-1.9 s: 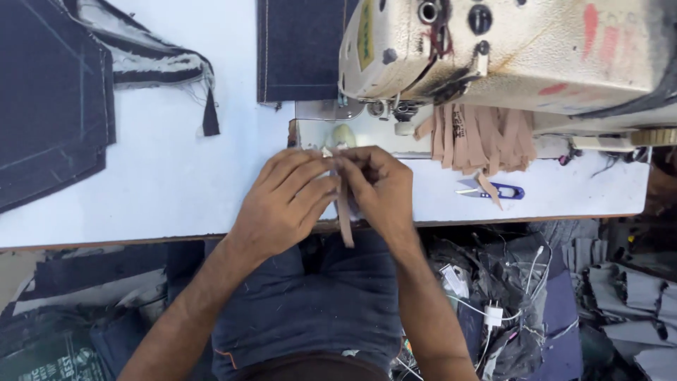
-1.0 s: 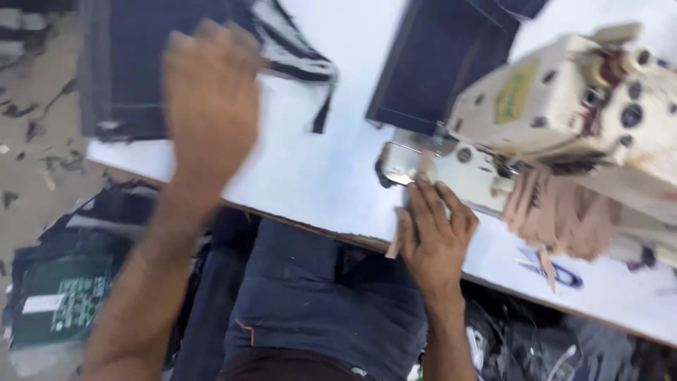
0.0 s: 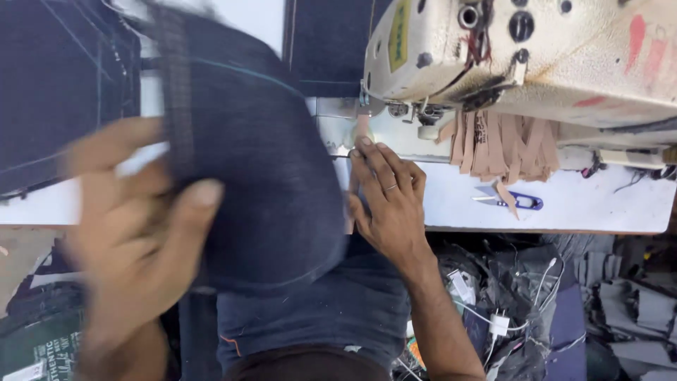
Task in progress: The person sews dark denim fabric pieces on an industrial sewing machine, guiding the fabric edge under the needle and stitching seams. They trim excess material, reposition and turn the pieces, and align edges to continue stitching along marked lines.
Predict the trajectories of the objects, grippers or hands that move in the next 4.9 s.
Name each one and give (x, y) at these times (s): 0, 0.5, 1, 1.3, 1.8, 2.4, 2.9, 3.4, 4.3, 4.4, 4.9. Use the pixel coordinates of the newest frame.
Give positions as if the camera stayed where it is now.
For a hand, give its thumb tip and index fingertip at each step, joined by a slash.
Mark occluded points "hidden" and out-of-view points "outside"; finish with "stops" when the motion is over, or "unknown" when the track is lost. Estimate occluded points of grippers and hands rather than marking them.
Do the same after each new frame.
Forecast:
tan fabric strip: (354, 175) (356, 127) (358, 130) hidden hidden hidden hidden hidden hidden hidden hidden
dark denim pocket piece: (254, 159) (304, 199) (350, 220) (340, 196) (344, 202) (343, 196) (342, 194) (335, 184) (333, 175) (334, 174) (335, 144)
left hand: (195, 177)/(163, 125) (314, 156)/(320, 115) (342, 189)/(344, 174) (346, 133)/(352, 121) (341, 141)/(344, 130) (341, 135)/(347, 122) (344, 146)/(347, 130) (340, 153)/(349, 126) (343, 140)/(349, 113) (343, 139)/(348, 113) (340, 223)/(347, 189)
right hand: (345, 198)/(357, 161) (345, 202)/(355, 161) (347, 197)/(352, 165) (343, 210)/(352, 175) (345, 224)/(355, 185) (346, 220)/(354, 184) (345, 217)/(357, 176) (389, 177)/(394, 146) (356, 161)/(362, 127) (357, 160)/(362, 127) (381, 214)/(380, 199)

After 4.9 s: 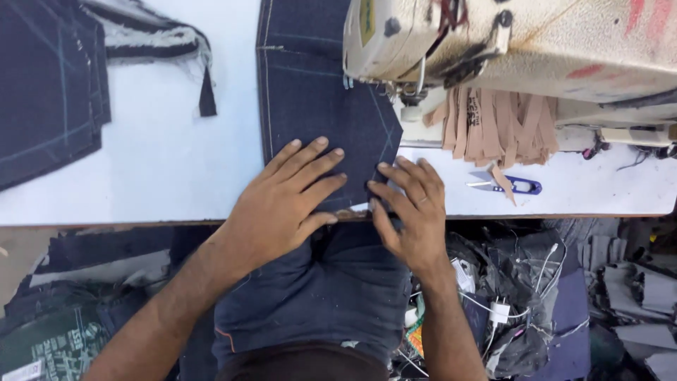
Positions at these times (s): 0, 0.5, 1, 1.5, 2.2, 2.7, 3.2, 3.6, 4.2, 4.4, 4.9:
dark denim pocket piece: (326, 129) (314, 126) (318, 122) (314, 128) (313, 129) (312, 125) (310, 121) (310, 123) (310, 99) (312, 79) (313, 33)
left hand: (332, 212)/(338, 175) (323, 199)/(322, 176) (316, 198)/(324, 175) (323, 208)/(323, 191) (324, 204)/(324, 191) (324, 198)/(323, 187) (320, 204)/(321, 190) (323, 210)/(323, 193) (324, 191)/(330, 174) (326, 166)/(334, 153) (330, 110)/(335, 104)
right hand: (375, 201)/(372, 185) (371, 190)/(375, 182) (328, 228)/(337, 202) (333, 223)/(341, 207) (329, 224)/(337, 207) (330, 229)/(338, 202) (329, 227)/(338, 204) (338, 224)/(344, 196) (336, 221)/(348, 181) (336, 200)/(352, 161) (335, 152)/(359, 123)

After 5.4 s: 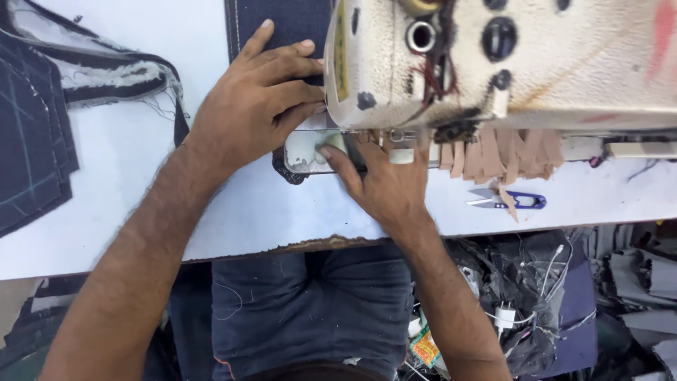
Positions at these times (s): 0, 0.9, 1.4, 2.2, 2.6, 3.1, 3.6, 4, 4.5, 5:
tan fabric strip: hidden hidden (367, 262) (341, 218) (337, 183) (342, 181) (331, 185) (332, 197) (335, 197) (335, 132)
dark denim pocket piece: (291, 26) (289, 17) (283, 41) stops
dark denim pocket piece: (32, 132) (32, 132) (32, 132) (32, 132) (32, 132) (32, 132) (32, 132) outside outside (299, 208)
left hand: (316, 110)/(318, 100) (314, 129)/(310, 119) (369, 281)/(376, 229) (345, 172)/(344, 131) (333, 138)/(336, 112) (293, 123)/(311, 107) outside outside outside (273, 186)/(268, 146)
right hand: (324, 156)/(348, 130) (486, 108)/(499, 104) (396, 256)/(391, 248) (335, 215)/(353, 175) (332, 210)/(351, 173) (333, 192)/(335, 160) (322, 195)/(325, 162) (324, 206)/(327, 170) (332, 209)/(331, 170) (343, 216)/(346, 167)

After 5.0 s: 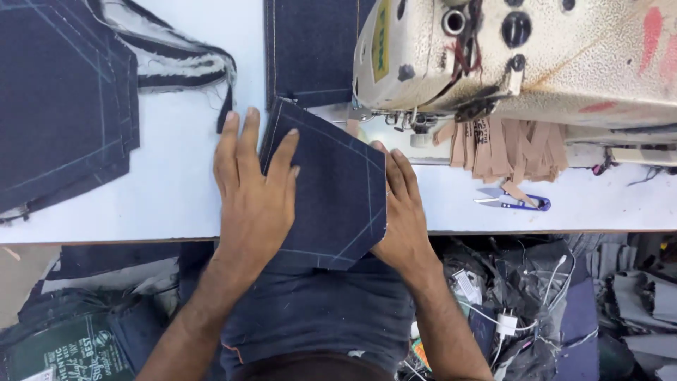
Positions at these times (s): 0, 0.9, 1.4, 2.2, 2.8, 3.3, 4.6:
dark denim pocket piece: (317, 190) (339, 192) (340, 199) (342, 190) (339, 193) (331, 189) (326, 149)
left hand: (294, 170)/(294, 131) (337, 141)/(348, 120) (338, 143)/(344, 134) (332, 129)/(349, 114) (335, 165)/(346, 135) (338, 158)/(344, 125) (325, 239)/(331, 200)
right hand: (354, 207)/(360, 161) (343, 207)/(357, 163) (346, 213)/(355, 172) (348, 215)/(357, 170) (350, 218)/(367, 166) (348, 179)/(354, 143) (365, 222)/(358, 202)

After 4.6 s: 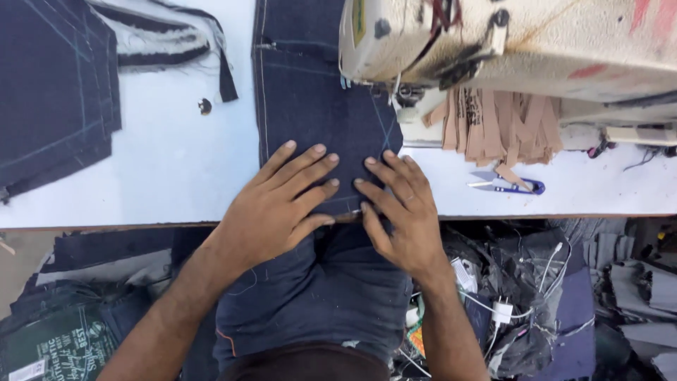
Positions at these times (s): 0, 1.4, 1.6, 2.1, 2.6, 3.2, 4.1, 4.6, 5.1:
dark denim pocket piece: (326, 132) (316, 131) (317, 134) (316, 134) (318, 135) (317, 135) (315, 117) (316, 69) (323, 31)
left hand: (326, 224)/(331, 184) (316, 211)/(316, 194) (318, 209)/(320, 194) (320, 212)/(320, 198) (320, 212)/(321, 199) (318, 214)/(324, 199) (323, 207)/(327, 189) (331, 158)/(337, 146) (343, 115)/(347, 106)
right hand: (367, 207)/(359, 185) (334, 228)/(340, 209) (334, 226)/(339, 209) (337, 224)/(342, 211) (356, 216)/(358, 206) (357, 202)/(354, 195) (343, 228)/(347, 196) (349, 184)/(357, 153) (358, 147)/(371, 122)

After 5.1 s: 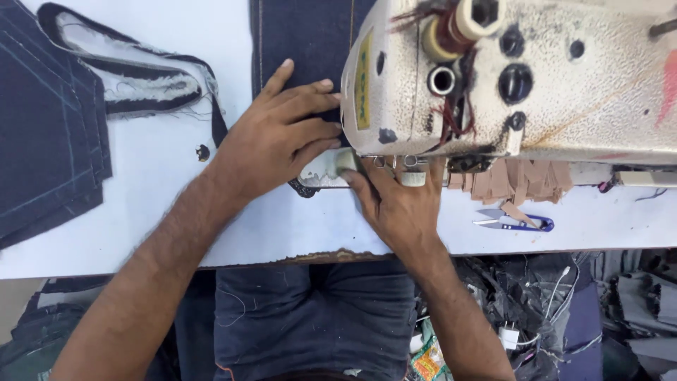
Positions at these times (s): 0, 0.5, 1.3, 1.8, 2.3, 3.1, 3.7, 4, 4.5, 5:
tan fabric strip: hidden hidden hidden hidden hidden hidden hidden (396, 228) (364, 232) (355, 196)
dark denim pocket piece: (307, 64) (316, 30) (331, 46) (344, 82) (303, 82) (350, 30) stops
left hand: (332, 146)/(335, 136) (334, 127)/(336, 115) (337, 137)/(341, 127) (344, 122)/(350, 111) (327, 154)/(328, 149) (336, 296)/(349, 286) (332, 290)/(349, 280) (381, 258)/(384, 223) (351, 257)/(362, 233) (362, 177)/(367, 167)
right hand: (348, 177)/(361, 152) (362, 164)/(372, 127) (384, 148)/(399, 123) unknown

